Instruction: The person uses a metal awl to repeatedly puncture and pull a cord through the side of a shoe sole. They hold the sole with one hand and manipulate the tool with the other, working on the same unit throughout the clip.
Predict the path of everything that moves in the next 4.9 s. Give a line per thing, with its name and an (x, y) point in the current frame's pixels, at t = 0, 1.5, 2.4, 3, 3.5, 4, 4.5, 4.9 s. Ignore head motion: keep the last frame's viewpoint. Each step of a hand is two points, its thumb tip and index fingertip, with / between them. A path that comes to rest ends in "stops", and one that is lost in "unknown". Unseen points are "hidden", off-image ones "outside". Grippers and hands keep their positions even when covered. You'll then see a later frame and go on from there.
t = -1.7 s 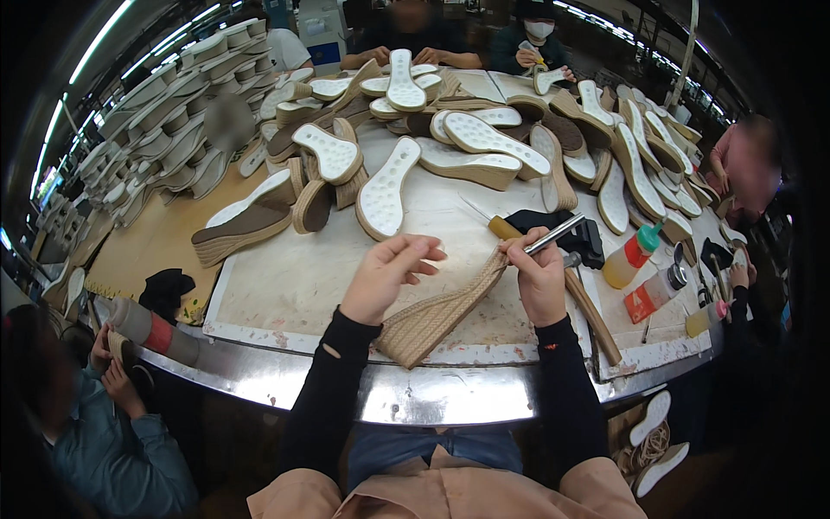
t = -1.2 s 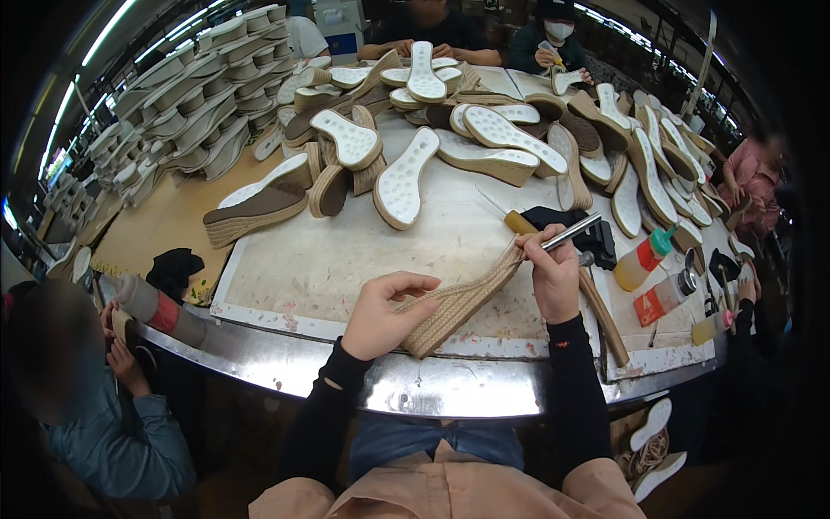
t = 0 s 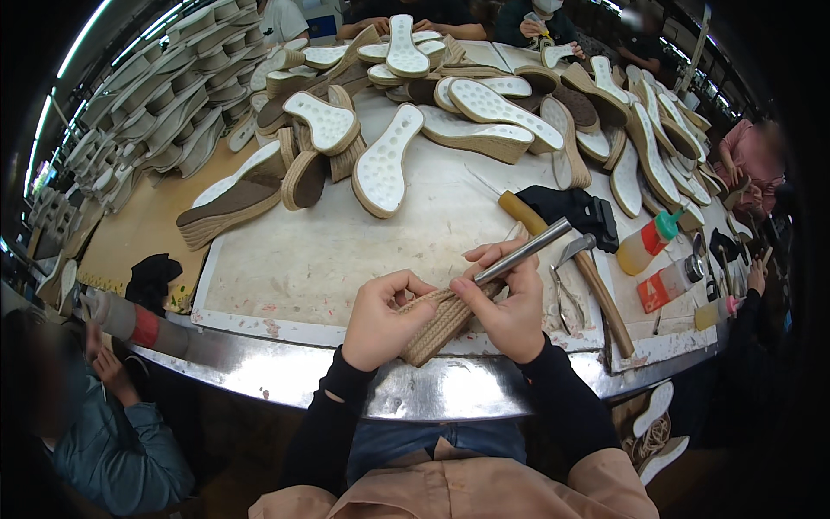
jute-wrapped wedge sole: (456, 309) (456, 312) (459, 310) (457, 311) (458, 308) (454, 306) (450, 313) (440, 315)
silver metal rod tool: (523, 253) (534, 265) (535, 264) (530, 266) (597, 252) (589, 229) (525, 253) (478, 288)
left hand: (432, 304)/(430, 298) (421, 311)/(439, 296) (423, 310)/(436, 295) (423, 316)/(435, 297) (420, 293)/(433, 285) (385, 343)/(373, 309) (391, 337)/(382, 303) (396, 335)/(387, 298)
right hand: (458, 285)/(483, 261) (456, 295)/(478, 274) (455, 293)/(478, 274) (449, 296)/(465, 278) (532, 240)/(555, 235) (564, 217)/(574, 215) (459, 280)/(485, 257) (415, 315)/(433, 296)

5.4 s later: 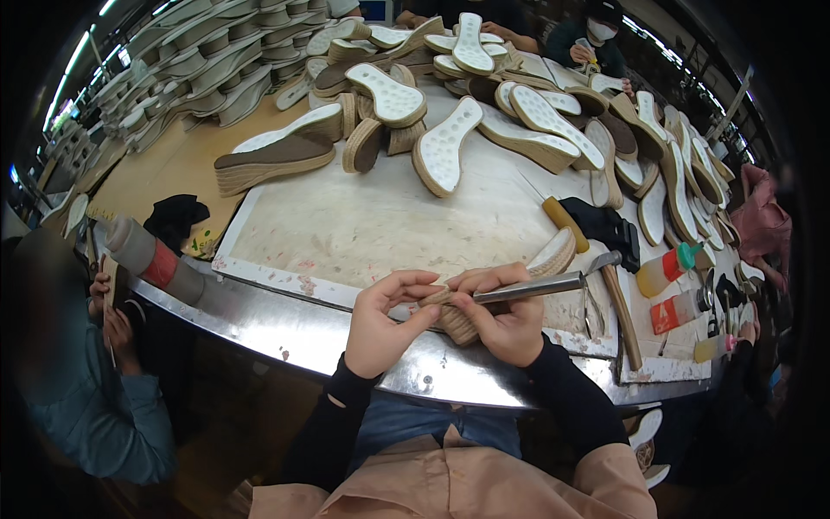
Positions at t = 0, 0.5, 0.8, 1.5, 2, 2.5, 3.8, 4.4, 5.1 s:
jute-wrapped wedge sole: (490, 298) (493, 299) (493, 298) (495, 297) (496, 296) (496, 298) (481, 288) (392, 288) (412, 362)
silver metal rod tool: (527, 288) (532, 285) (535, 283) (536, 277) (541, 273) (537, 274) (621, 265) (628, 282) (628, 282)
small metal nippers: (591, 310) (591, 310) (591, 310) (591, 310) (591, 310) (591, 310) (591, 310) (588, 300) (501, 395)
left hand: (438, 311)/(434, 277) (433, 307)/(430, 278) (434, 312)/(431, 280) (437, 313)/(432, 281) (433, 309)/(430, 283) (434, 313)/(434, 295) (455, 342)/(419, 286) (350, 287)/(287, 216) (391, 376)/(315, 235)

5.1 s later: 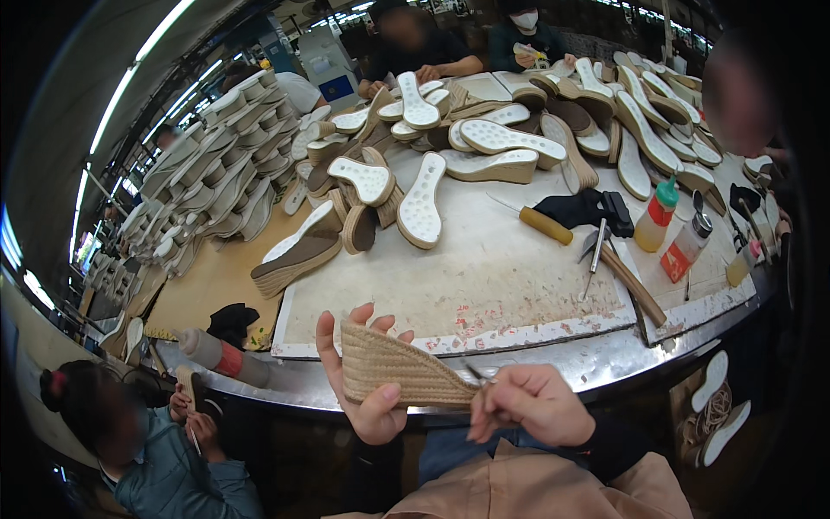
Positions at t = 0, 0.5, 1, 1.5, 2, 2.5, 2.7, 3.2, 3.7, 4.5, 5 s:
jute-wrapped wedge sole: (412, 376) (407, 387) (416, 394) (425, 396) (433, 396) (438, 398) (439, 397) (443, 396) (440, 398) stops
small metal nippers: (482, 384) (440, 395) (430, 407) (445, 412) (458, 407) (463, 413) (465, 412) (470, 406) (470, 409) (464, 402) (456, 409)
left hand: (395, 388)/(326, 309) (396, 395)/(346, 323) (397, 397)/(364, 338) (412, 402)/(380, 345) (423, 402)/(391, 350) (422, 403)/(392, 346) (426, 402)/(389, 345) (432, 398)/(403, 347) (423, 403)/(393, 346) (411, 394)/(378, 343) (418, 398)/(385, 346)
right hand: (497, 384)/(488, 405) (454, 390)/(446, 419) (451, 400)/(444, 434) (468, 404)/(464, 441) (469, 417)/(478, 426) (479, 407)/(474, 440) (481, 404)/(476, 439) (476, 408)/(480, 427) (485, 408)/(478, 440) (476, 401)/(468, 431) (467, 402)/(467, 439)

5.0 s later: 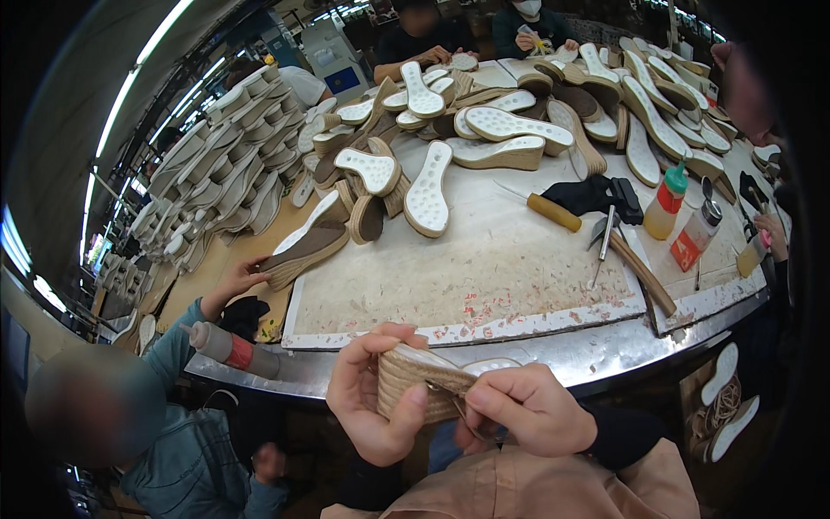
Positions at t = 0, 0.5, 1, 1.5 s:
jute-wrapped wedge sole: (438, 385) (440, 386) (429, 385) (418, 380)
small metal nippers: (458, 400) (457, 402) (514, 272) (533, 257)
left hand: (422, 388)/(389, 336) (424, 386)/(389, 339) (400, 385)/(361, 326) (362, 388)/(329, 338)
right hand: (471, 392)/(472, 429) (475, 391)/(476, 428) (518, 287)/(520, 299) (537, 267)/(539, 252)

